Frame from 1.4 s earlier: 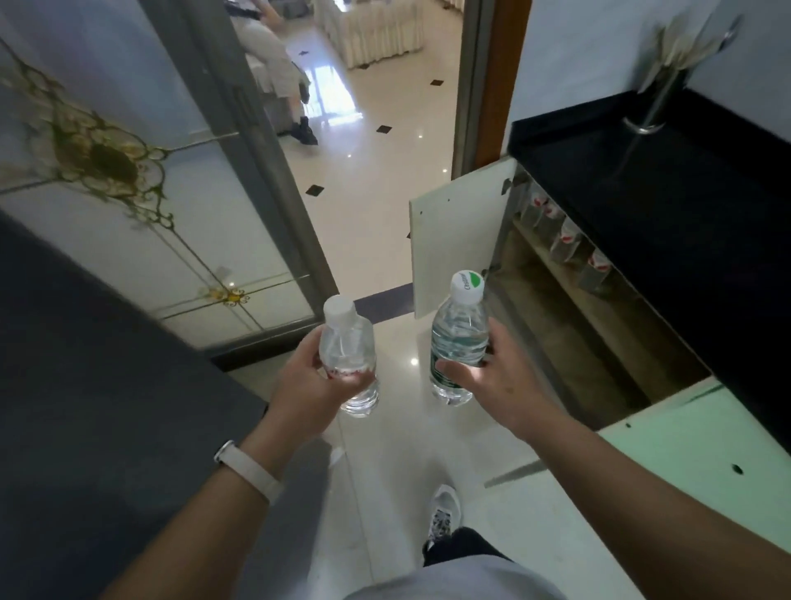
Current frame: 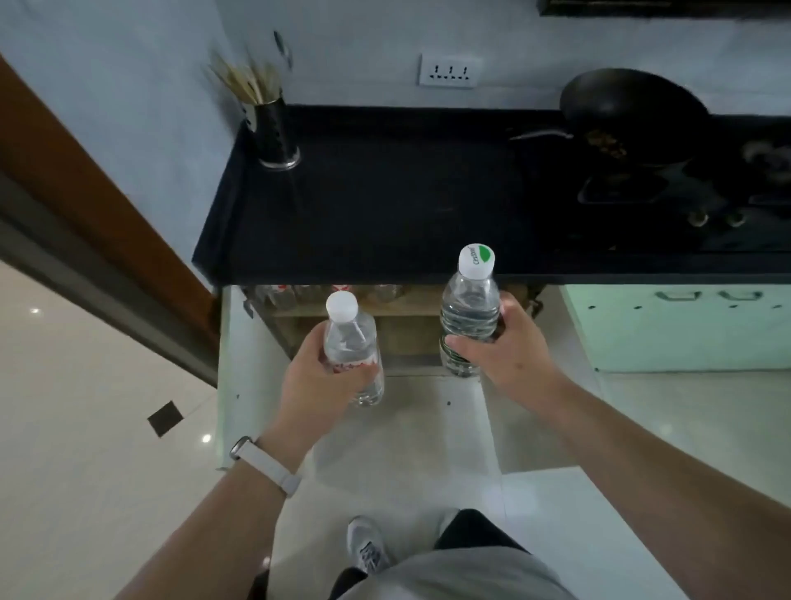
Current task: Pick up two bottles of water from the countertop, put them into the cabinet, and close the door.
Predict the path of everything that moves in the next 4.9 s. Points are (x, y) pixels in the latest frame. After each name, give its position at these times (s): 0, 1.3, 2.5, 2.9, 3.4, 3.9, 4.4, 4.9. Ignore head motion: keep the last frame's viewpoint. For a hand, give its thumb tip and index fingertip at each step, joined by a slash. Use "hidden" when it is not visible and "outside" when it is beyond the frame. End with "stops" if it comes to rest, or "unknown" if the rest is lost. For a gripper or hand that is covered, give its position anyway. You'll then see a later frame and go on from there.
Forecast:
red-label water bottle: (353, 350) (422, 328) (439, 285) (445, 280) (444, 274) (447, 270) (465, 262) (474, 259)
dark-green-label water bottle: (468, 312) (491, 314) (478, 289) (479, 282) (481, 278) (486, 271) (502, 265) (504, 263)
left hand: (378, 369)/(354, 332) (431, 348)/(419, 319) (453, 287)/(444, 266) (457, 285)/(449, 267) (446, 291)/(438, 273) (450, 300)/(441, 275) (466, 289)/(456, 267) (478, 284)/(465, 261)
right hand: (448, 340)/(472, 306) (475, 329)/(493, 315) (467, 289)/(483, 278) (467, 287)/(481, 273) (463, 295)/(487, 282) (462, 293)/(484, 286) (477, 287)/(499, 276) (479, 285)/(500, 272)

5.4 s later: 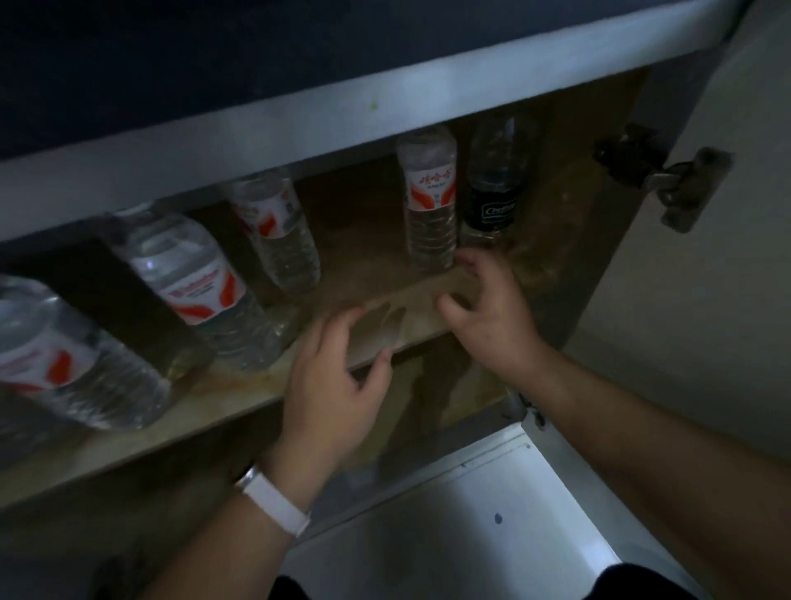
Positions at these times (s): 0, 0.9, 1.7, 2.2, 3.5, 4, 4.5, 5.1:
red-label water bottle: (276, 229) (285, 216) (352, 217) (353, 214) (363, 225) stops
red-label water bottle: (201, 289) (214, 273) (271, 231) (281, 229) (297, 229) stops
green-and-white-label water bottle: (138, 269) (138, 269) (138, 269) (138, 269) (138, 269) (156, 257) (215, 250) (218, 254)
red-label water bottle: (72, 359) (72, 359) (72, 359) (72, 359) (72, 359) (48, 334) (129, 275) (129, 272)
left hand: (383, 348)/(361, 307) (263, 325)/(203, 294) (304, 277)/(264, 249) (314, 277)/(272, 249) (130, 411)/(76, 410) (136, 371)/(59, 365) (182, 310)/(127, 301) (190, 307)/(127, 291)
right hand: (435, 295)/(451, 247) (261, 264)/(302, 225) (340, 270)/(358, 215) (321, 268)/(350, 224) (222, 339)/(242, 283) (150, 310)/(201, 262) (200, 309)/(239, 258) (203, 321)/(238, 269)

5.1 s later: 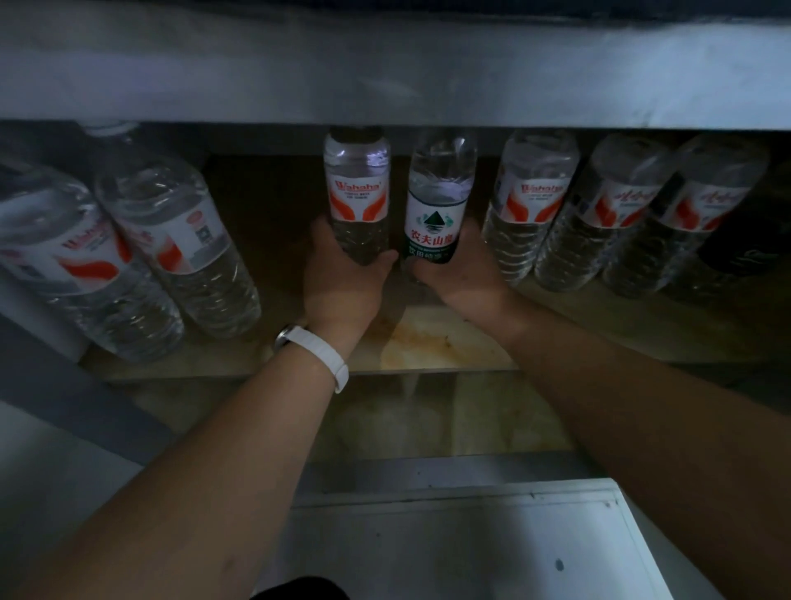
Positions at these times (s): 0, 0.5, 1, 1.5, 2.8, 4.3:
red-label water bottle: (179, 235) (179, 235) (178, 232) (232, 217) (271, 198) hidden
red-label water bottle: (77, 262) (77, 262) (41, 252) (91, 225) (165, 192) hidden
left hand: (395, 250)/(341, 215) (270, 323)/(220, 288) (153, 295)/(69, 282) (161, 281)/(122, 263) (222, 237)/(181, 204) (250, 577)/(236, 430)
right hand: (399, 267)/(436, 227) (367, 302)/(399, 232) (168, 326)/(230, 256) (213, 290)/(243, 249) (236, 238)/(271, 221) (462, 452)/(452, 363)

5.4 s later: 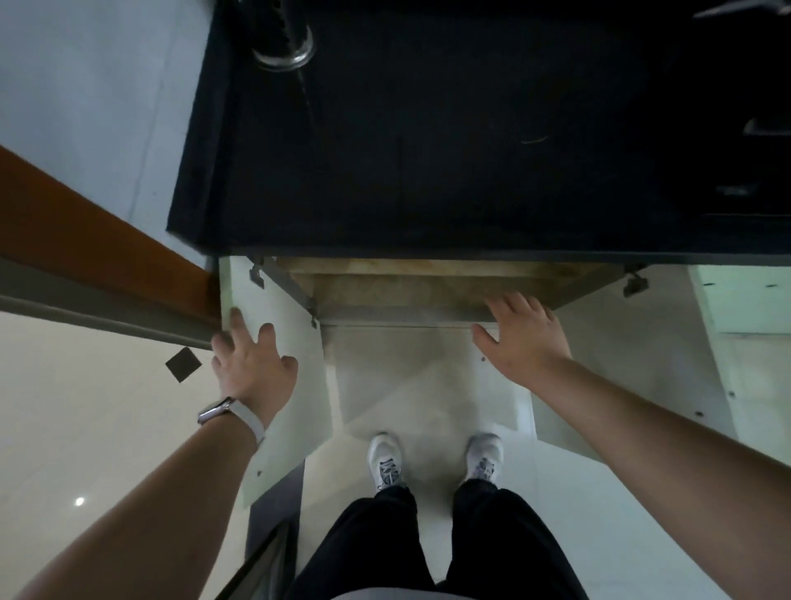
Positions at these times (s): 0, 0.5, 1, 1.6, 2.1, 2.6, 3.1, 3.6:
pale green cabinet door: (274, 377) (315, 335) (337, 319) (344, 309) (338, 293) (342, 290) (323, 288) (335, 285)
pale green cabinet door: (643, 365) (643, 365) (638, 388) (556, 344) (553, 348) (544, 329) (545, 295) (553, 294)
left hand: (286, 359)/(267, 334) (393, 355)/(364, 331) (458, 358)/(429, 332) (438, 336)/(423, 302) (426, 308)/(418, 262) (423, 282)/(421, 240) (425, 267)/(424, 233) (428, 272)/(427, 233)
right hand: (476, 324)/(489, 300) (633, 338)/(649, 320) (679, 353)/(686, 323) (609, 366)/(600, 328) (558, 393)/(536, 341) (523, 343)/(515, 278) (512, 278)/(509, 226) (512, 272)/(514, 228)

